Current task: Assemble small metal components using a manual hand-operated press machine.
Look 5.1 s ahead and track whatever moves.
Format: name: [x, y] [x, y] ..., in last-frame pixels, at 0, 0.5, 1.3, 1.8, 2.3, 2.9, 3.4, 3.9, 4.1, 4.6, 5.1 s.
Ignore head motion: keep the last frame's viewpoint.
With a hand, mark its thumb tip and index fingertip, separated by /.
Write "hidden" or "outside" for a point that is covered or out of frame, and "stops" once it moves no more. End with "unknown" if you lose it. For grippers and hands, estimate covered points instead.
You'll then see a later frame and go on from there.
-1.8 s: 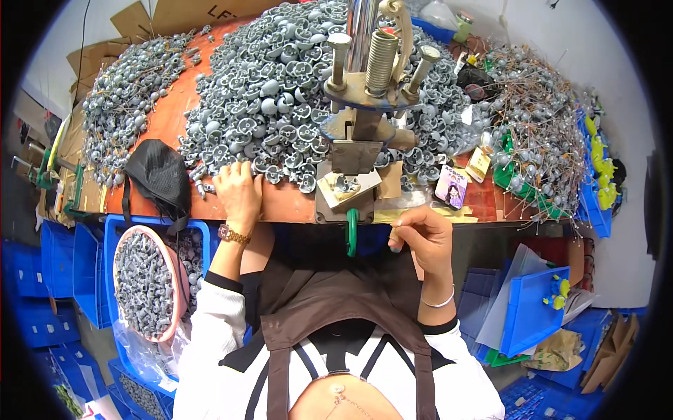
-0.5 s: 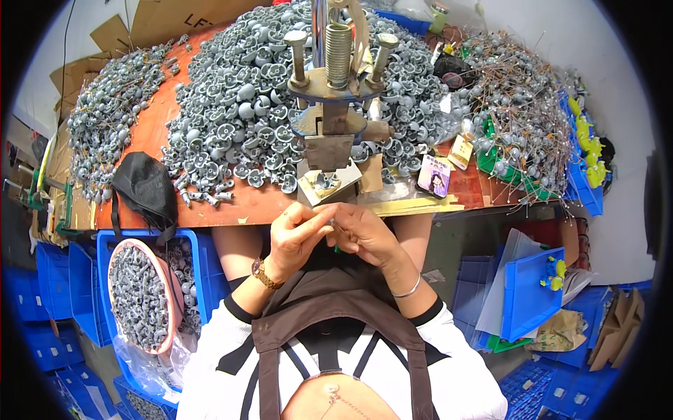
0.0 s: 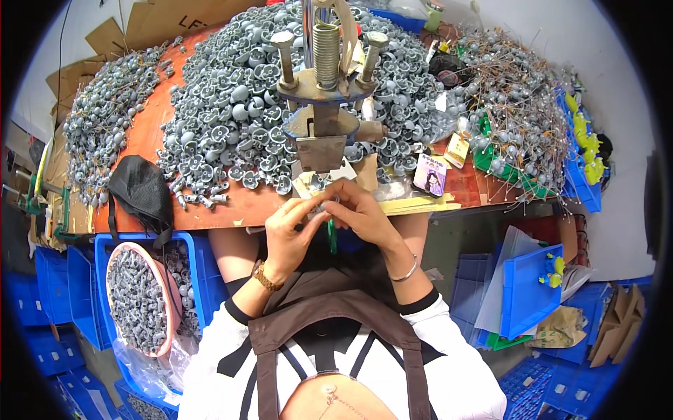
thin wire with gray ball: [327, 210] [321, 197] [351, 206] [296, 267] hidden hidden hidden hidden hidden hidden hidden
thin wire with gray ball: hidden hidden hidden hidden [398, 216] [372, 247] [332, 219] [309, 211] [306, 218] [317, 214] [330, 213]
small gray plastic stem: [319, 209] [314, 186] [319, 192] [280, 261] hidden hidden hidden hidden hidden hidden hidden
small gray plastic stem: hidden hidden hidden hidden hidden hidden hidden [280, 197] [282, 202] [305, 205] [326, 208]
gray plastic half-shell: hidden hidden hidden hidden [248, 183] [318, 185] stops
left hand: [324, 213]/[320, 197] [315, 191]/[312, 178] [309, 216]/[308, 218] [276, 241]/[273, 237] [256, 187]/[251, 173] [301, 191]/[307, 177] [258, 182]/[258, 169] [281, 204]/[273, 181] [286, 209]/[277, 178] [298, 210]/[295, 181] [322, 223]/[332, 212]
right hand: [329, 202]/[328, 198] [333, 190]/[341, 187] [453, 98]/[458, 93] [499, 82]/[493, 86] [459, 155]/[456, 162] [393, 204]/[391, 212] [338, 224]/[338, 224] [321, 215]/[330, 217] [320, 221]/[328, 221] [322, 221]/[327, 218] [338, 205]/[332, 211]

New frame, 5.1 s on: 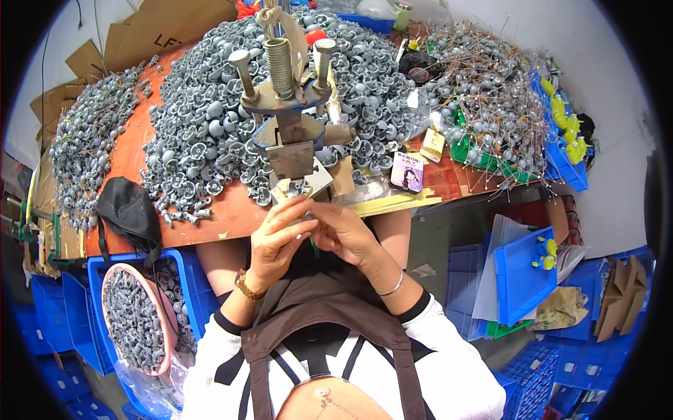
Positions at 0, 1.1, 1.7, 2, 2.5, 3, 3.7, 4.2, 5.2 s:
thin wire with gray ball: [309, 218] [320, 224] [316, 222] [323, 254] hidden hidden hidden hidden hidden
thin wire with gray ball: hidden hidden hidden hidden hidden hidden hidden [438, 146] [284, 216]
small gray plastic stem: [305, 214] [300, 188] [292, 196] [283, 286] hidden hidden hidden hidden hidden
gray plastic half-shell: [298, 189] [298, 189] [297, 193] [290, 288] hidden hidden hidden hidden hidden
gray plastic half-shell: hidden hidden hidden hidden [260, 198] [247, 195] [298, 187] stops
left hand: [302, 229]/[310, 217] [295, 199]/[294, 187] [290, 220]/[285, 224] [275, 278]/[277, 284] [260, 209]/[259, 193] [249, 202]/[246, 189] [300, 198]/[295, 180] [247, 200]/[244, 192] [256, 211]/[258, 196]
right hand: [316, 210]/[311, 217] [344, 94]/[341, 84] [400, 94]/[409, 81] [429, 84]/[429, 85] [411, 104]/[407, 97] [463, 62]/[452, 57] [467, 52]/[454, 47] [476, 91]/[454, 86] [298, 222]/[302, 222]

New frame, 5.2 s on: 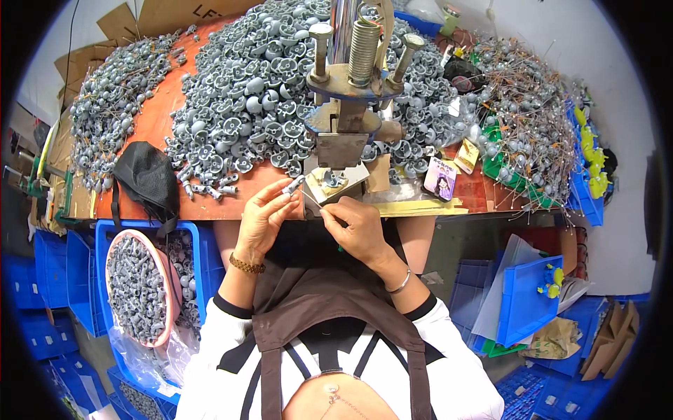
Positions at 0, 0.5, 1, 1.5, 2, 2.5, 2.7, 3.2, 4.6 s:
press lever with red ball knob: [387, 68] [387, 68] [387, 68] [387, 68] [408, 40] [397, 47] stops
thin wire with gray ball: [316, 204] [331, 211] [341, 209] [333, 195] [347, 218] [334, 220] [346, 239] hidden hidden
thin wire with gray ball: hidden hidden hidden hidden hidden hidden hidden [476, 135] [361, 225]
small gray plastic stem: [293, 186] [320, 207] [331, 201] [328, 181] [329, 179] [321, 215] [299, 257] hidden hidden
gray plastic half-shell: [333, 181] [333, 181] [333, 181] [333, 181] [333, 181] [324, 210] [310, 256] hidden hidden
left hand: [286, 195]/[290, 180] [318, 209]/[326, 193] [284, 191]/[273, 170] [325, 187]/[321, 175] [325, 189]/[325, 175] [315, 226]/[312, 230] [291, 253]/[290, 257] [256, 170]/[247, 158] [258, 170]/[262, 163]
right hand: [329, 213]/[333, 213] [334, 204]/[328, 211] [343, 193]/[341, 189] [336, 190]/[342, 189] [396, 79]/[410, 51] [454, 105]/[454, 93] [465, 103]/[463, 102] [524, 118]/[516, 115] [365, 226]/[357, 231]

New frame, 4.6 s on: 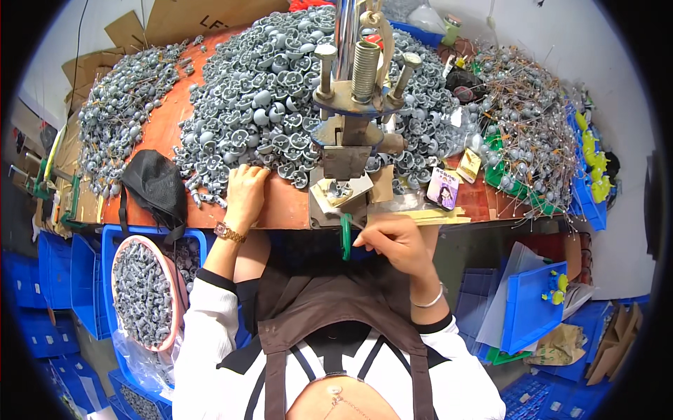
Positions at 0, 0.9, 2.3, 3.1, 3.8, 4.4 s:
press lever with red ball knob: [393, 62] [393, 62] [393, 62] [428, 220] [424, 235] [411, 248]
thin wire with gray ball: [363, 233] [335, 217] [337, 203] [353, 214] stops
small gray plastic stem: hidden [323, 199] [332, 189] stops
left hand: [263, 181]/[267, 173] [309, 199]/[314, 192] [329, 197]/[325, 186] [328, 200]/[325, 189] [331, 195]/[327, 187] [332, 196]/[326, 187]
right hand: [367, 233]/[359, 239] [341, 223]/[352, 232] [339, 198]/[345, 185] [377, 179]/[398, 188] [387, 163]/[398, 181] [377, 193]/[390, 212]

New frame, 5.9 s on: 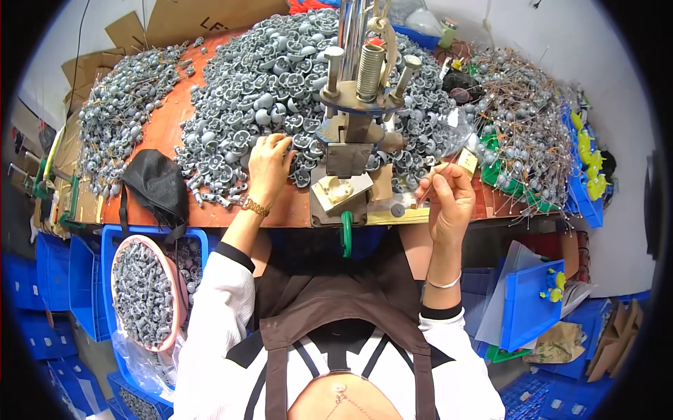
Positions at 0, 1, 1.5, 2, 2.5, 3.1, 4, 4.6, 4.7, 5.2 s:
thin wire with gray ball: [404, 207] [402, 217] [398, 221] [388, 227] [363, 238] [330, 214] [372, 244] [344, 206] [342, 204] [350, 214]
small gray plastic stem: hidden hidden hidden hidden hidden [311, 189] [364, 200] [334, 192] stops
gray plastic half-shell: [289, 148] [338, 190] stops
left hand: [295, 151]/[291, 139] [343, 197]/[341, 192] [340, 199]/[342, 194] [341, 206]/[350, 194] [249, 174]/[248, 165] [309, 201]/[306, 196] [288, 194]/[280, 172] [326, 197]/[323, 191] [328, 193]/[324, 185] [327, 197]/[326, 186]
right hand: [441, 175]/[442, 170] [428, 195]/[429, 193] [422, 195]/[421, 192] [410, 198]/[405, 204] [365, 221]/[364, 224] [339, 225]/[345, 235] [362, 198]/[363, 199] [340, 199]/[344, 188] [341, 200]/[344, 187] [373, 174]/[372, 170]

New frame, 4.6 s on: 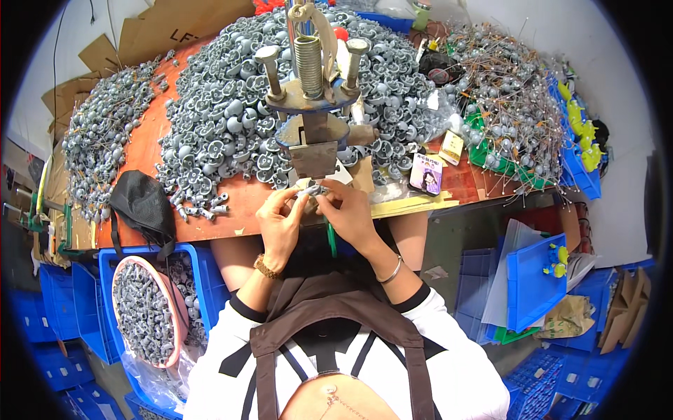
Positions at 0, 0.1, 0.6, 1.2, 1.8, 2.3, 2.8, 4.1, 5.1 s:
press lever with red ball knob: [346, 71] [346, 71] [346, 71] [386, 231] [351, 72] [351, 72] [351, 72] hidden hidden
thin wire with gray ball: hidden hidden hidden hidden hidden [386, 194] [382, 192] [350, 243] [321, 218]
gray plastic half-shell: hidden hidden hidden hidden hidden [270, 164] [323, 186] [317, 188] [317, 188]
left hand: [305, 197]/[302, 192] [308, 192]/[302, 185] [307, 197]/[305, 185] [304, 193]/[299, 186] [289, 254]/[286, 244] [276, 166]/[268, 155] [319, 195]/[321, 188] [243, 193]/[245, 184] [307, 220]/[311, 208]
right hand: [320, 197]/[323, 185] [322, 198]/[323, 185] [351, 168]/[350, 164] [351, 210]/[369, 205] [430, 77]/[437, 83] [411, 149]/[398, 149] [405, 167]/[395, 151] [346, 221]/[337, 212] [320, 218]/[321, 220]

